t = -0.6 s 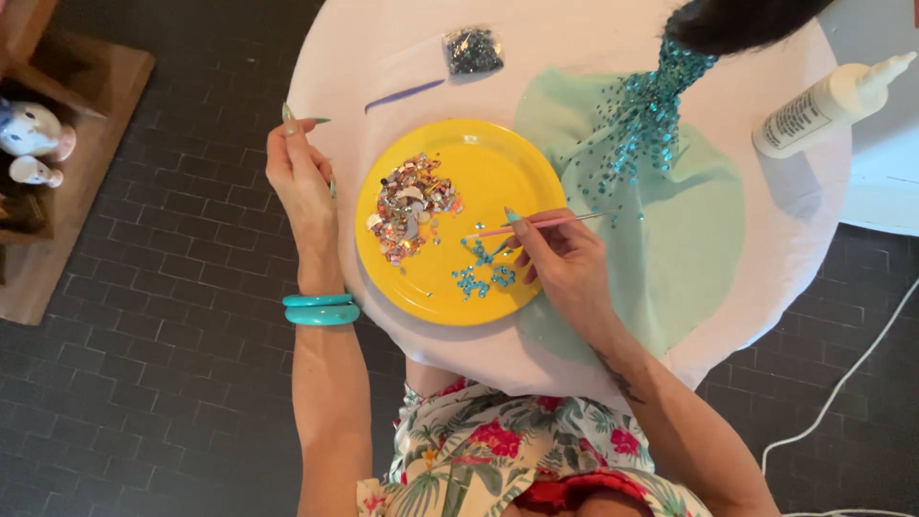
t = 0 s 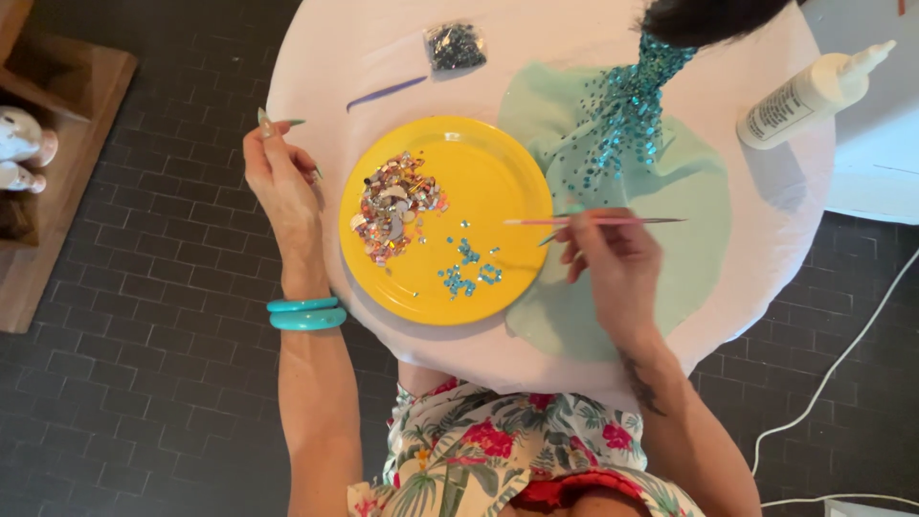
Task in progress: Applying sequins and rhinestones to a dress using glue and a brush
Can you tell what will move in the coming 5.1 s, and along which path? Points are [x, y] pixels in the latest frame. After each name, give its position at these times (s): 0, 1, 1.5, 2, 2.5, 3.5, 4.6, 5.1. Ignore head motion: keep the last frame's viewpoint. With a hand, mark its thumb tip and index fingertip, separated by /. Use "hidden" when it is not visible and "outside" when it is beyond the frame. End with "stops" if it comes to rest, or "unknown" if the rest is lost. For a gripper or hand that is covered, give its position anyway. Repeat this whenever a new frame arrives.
thin pink brush: [593, 221] [570, 246] [589, 243] [721, 176] [706, 184] [588, 247] [523, 273] [523, 272]
right hand: [578, 211]/[576, 223] [551, 244]/[549, 253] [572, 237]/[573, 246] [709, 161]/[703, 174] [685, 172]/[682, 182] [564, 242]/[570, 252] [502, 273]/[507, 283] [503, 274]/[506, 281]

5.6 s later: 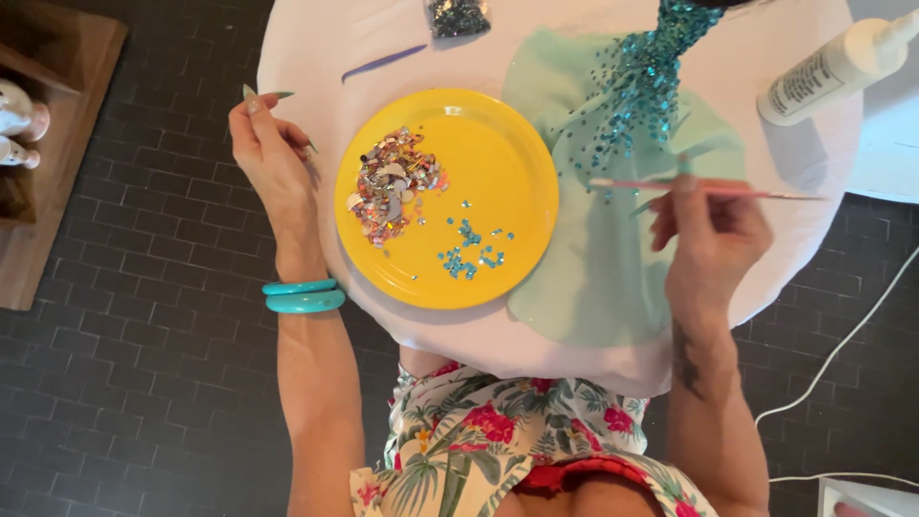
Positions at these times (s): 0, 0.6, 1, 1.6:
thin pink brush: [705, 190] [713, 175] [626, 241] [558, 190]
right hand: [688, 174]/[678, 198] [692, 157]/[690, 170] [603, 238]/[606, 239] [547, 185]/[548, 194]

